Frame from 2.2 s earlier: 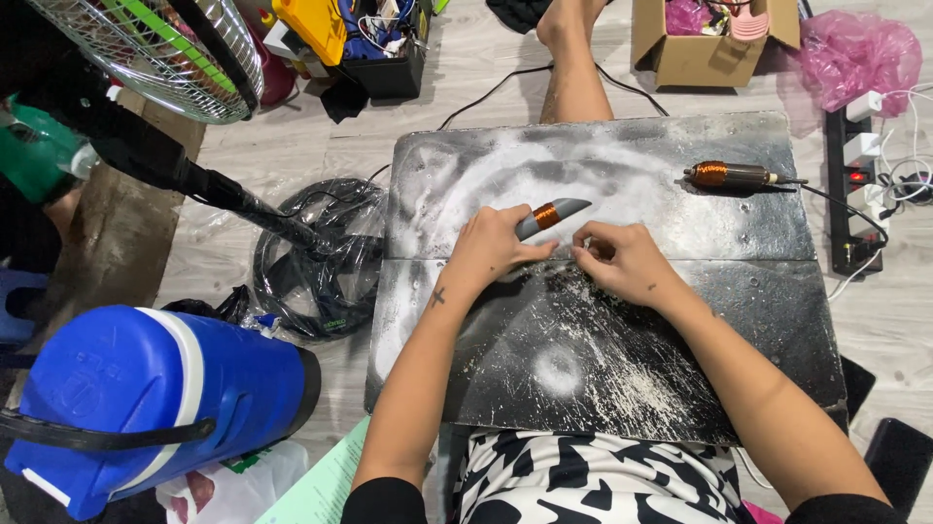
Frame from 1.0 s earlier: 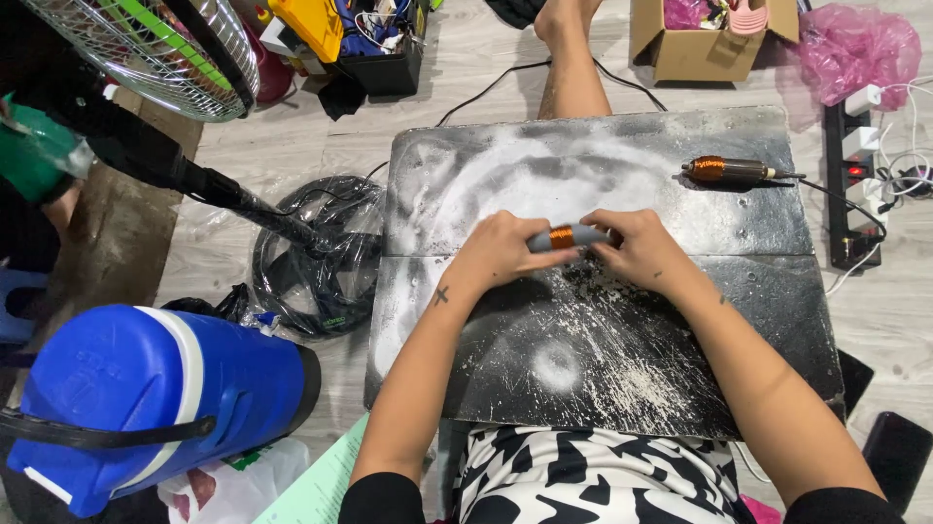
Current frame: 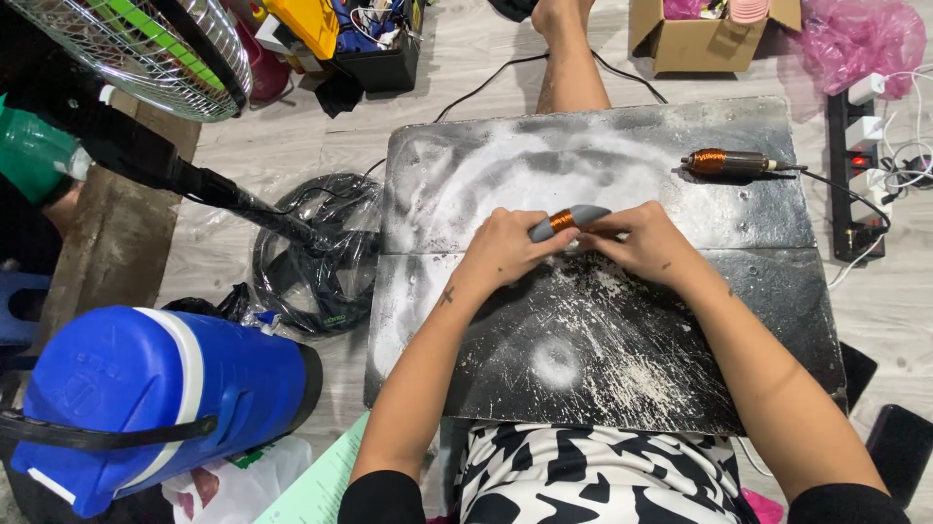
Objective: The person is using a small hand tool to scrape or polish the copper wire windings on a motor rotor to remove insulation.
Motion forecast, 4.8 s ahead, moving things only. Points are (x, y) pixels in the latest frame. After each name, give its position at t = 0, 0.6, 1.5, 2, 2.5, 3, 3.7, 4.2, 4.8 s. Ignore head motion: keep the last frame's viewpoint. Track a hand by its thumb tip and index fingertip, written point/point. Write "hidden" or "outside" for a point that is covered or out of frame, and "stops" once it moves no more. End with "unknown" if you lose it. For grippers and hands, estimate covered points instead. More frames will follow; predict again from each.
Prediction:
gray tube wound with copper wire: (561, 221) (582, 258) (585, 269) (559, 218) (583, 268) (552, 211) (585, 256) (556, 220) (574, 254)
left hand: (576, 235)/(540, 253) (586, 267)/(552, 276) (588, 280)/(556, 291) (571, 233)/(536, 255) (584, 278)/(553, 283) (563, 226)/(531, 237) (584, 272)/(556, 265) (568, 244)/(533, 244) (576, 272)/(546, 270)
right hand: (590, 234)/(581, 231) (599, 239)/(598, 236) (602, 241)/(603, 236) (592, 248)/(582, 245) (594, 237)/(590, 231) (591, 238)/(585, 235) (601, 221)/(605, 217) (587, 240)/(587, 237) (593, 231)/(587, 228)

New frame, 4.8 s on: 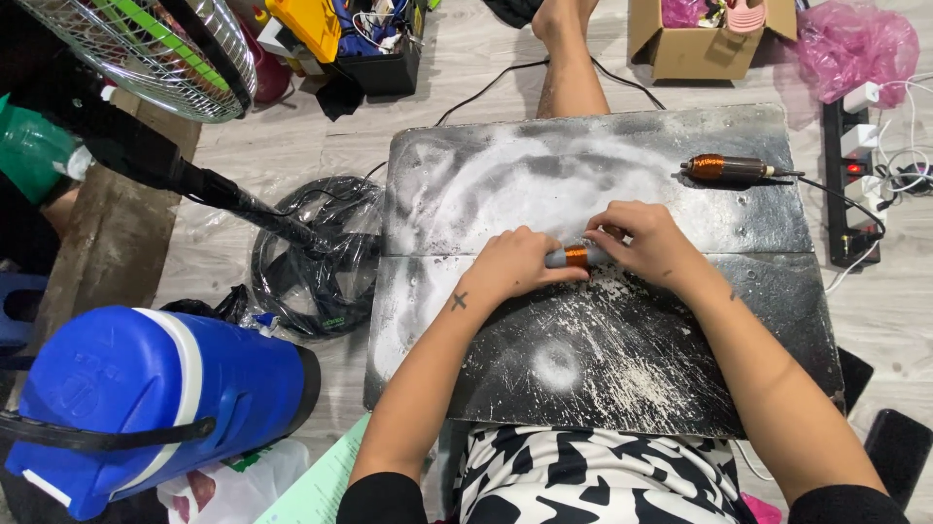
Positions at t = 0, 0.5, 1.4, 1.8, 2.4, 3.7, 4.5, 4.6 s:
gray tube wound with copper wire: (576, 256) (561, 218) (583, 257) (559, 217) (580, 271) (588, 276) (553, 214) (549, 210)
left hand: (577, 274)/(547, 272) (567, 237)/(539, 240) (580, 274)/(557, 271) (568, 243)/(535, 242) (577, 297)/(550, 288) (594, 297)/(555, 298) (573, 219)/(529, 256) (571, 219)/(530, 254)
right hand: (595, 233)/(588, 230) (586, 235)/(582, 231) (599, 231)/(597, 231) (584, 248)/(582, 246) (599, 228)/(592, 227) (608, 227)/(603, 226) (582, 253)/(581, 248) (590, 243)/(583, 233)

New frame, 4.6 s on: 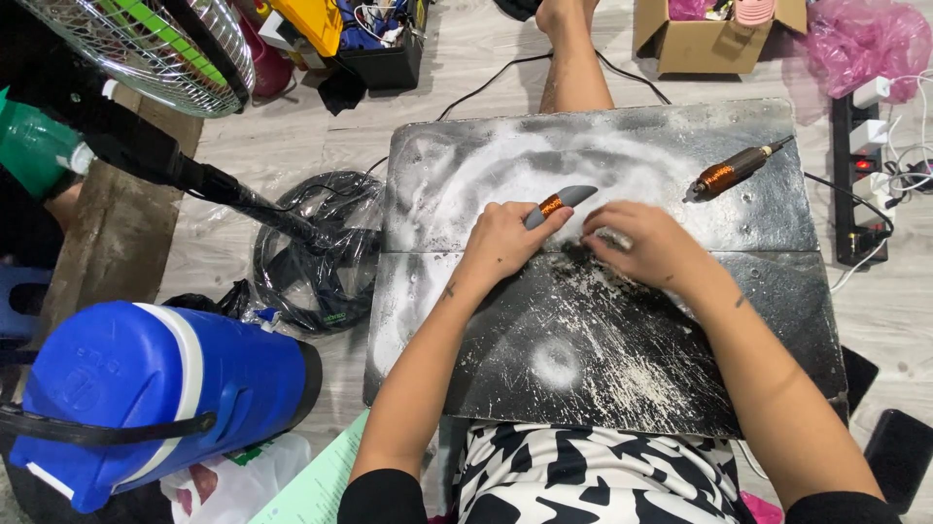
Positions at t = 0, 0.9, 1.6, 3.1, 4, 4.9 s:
gray tube wound with copper wire: (551, 205) (383, 153) (520, 212) (559, 225) (555, 224) (573, 278)
left hand: (573, 215)/(532, 250) (396, 147)/(400, 191) (538, 229)/(495, 229) (571, 249)/(533, 255) (550, 241)/(536, 246) (575, 310)/(538, 302)
right hand: (592, 239)/(585, 230) (742, 184)/(735, 152) (579, 246)/(571, 218) (583, 238)/(585, 241) (586, 248)/(582, 244) (597, 236)/(589, 230)

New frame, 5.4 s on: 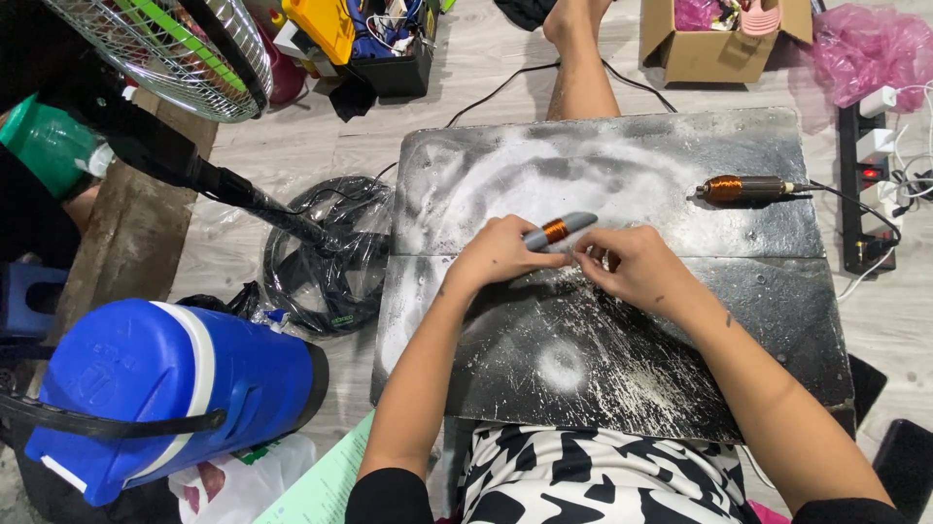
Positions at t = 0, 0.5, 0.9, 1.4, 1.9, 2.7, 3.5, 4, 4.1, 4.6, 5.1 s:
gray tube wound with copper wire: (554, 231) (569, 255) (576, 264) (557, 234) (584, 283) (587, 278) (571, 239) (593, 273) (585, 260) (562, 240) (589, 289)
left hand: (567, 265)/(529, 267) (577, 291)/(534, 284) (577, 295)/(542, 290) (567, 268)/(537, 271) (576, 313)/(550, 304) (580, 306)/(556, 300) (575, 264)/(557, 264) (587, 297)/(569, 278) (584, 282)/(563, 269) (568, 269)/(537, 271) (579, 316)/(566, 294)
right hand: (579, 256)/(575, 252) (591, 251)/(582, 241) (592, 245)/(588, 243) (578, 243)/(575, 244) (595, 245)/(594, 242) (608, 243)/(598, 237) (596, 248)/(584, 241) (605, 233)/(601, 229) (604, 243)/(597, 241) (587, 265)/(586, 261) (598, 249)/(592, 242)

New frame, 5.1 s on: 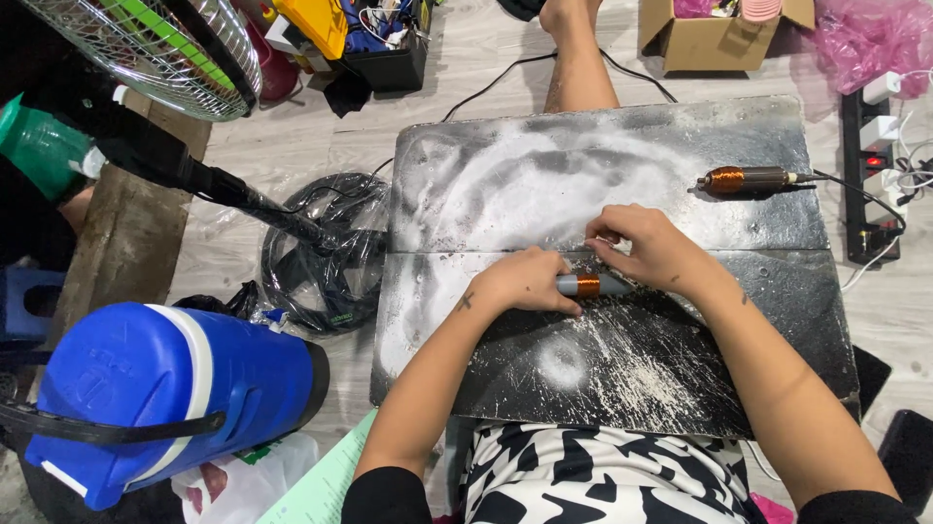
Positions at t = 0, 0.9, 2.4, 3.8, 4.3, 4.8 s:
gray tube wound with copper wire: (588, 285) (579, 260) (583, 270) (561, 219) (562, 221) (572, 247)
left hand: (577, 312)/(564, 290) (570, 285)/(559, 279) (573, 305)/(557, 284) (565, 247)/(542, 258) (567, 250)/(535, 261) (574, 275)/(541, 278)

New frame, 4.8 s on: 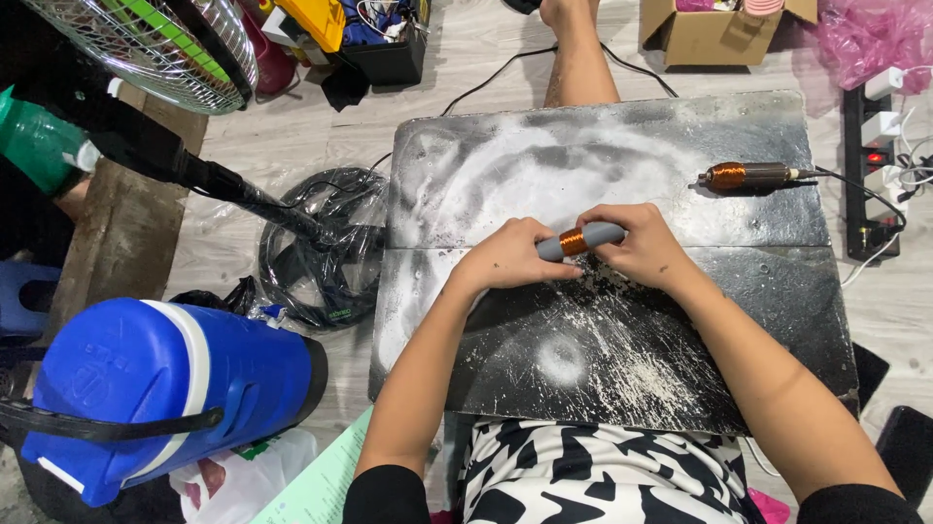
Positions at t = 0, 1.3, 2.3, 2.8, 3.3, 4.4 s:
gray tube wound with copper wire: (573, 242) (560, 217) (580, 270) (574, 230) (564, 223) (556, 225)
left hand: (575, 269)/(541, 273) (569, 251)/(541, 254) (575, 310)/(541, 296) (580, 261)/(552, 261) (576, 257)/(539, 261) (573, 253)/(532, 261)

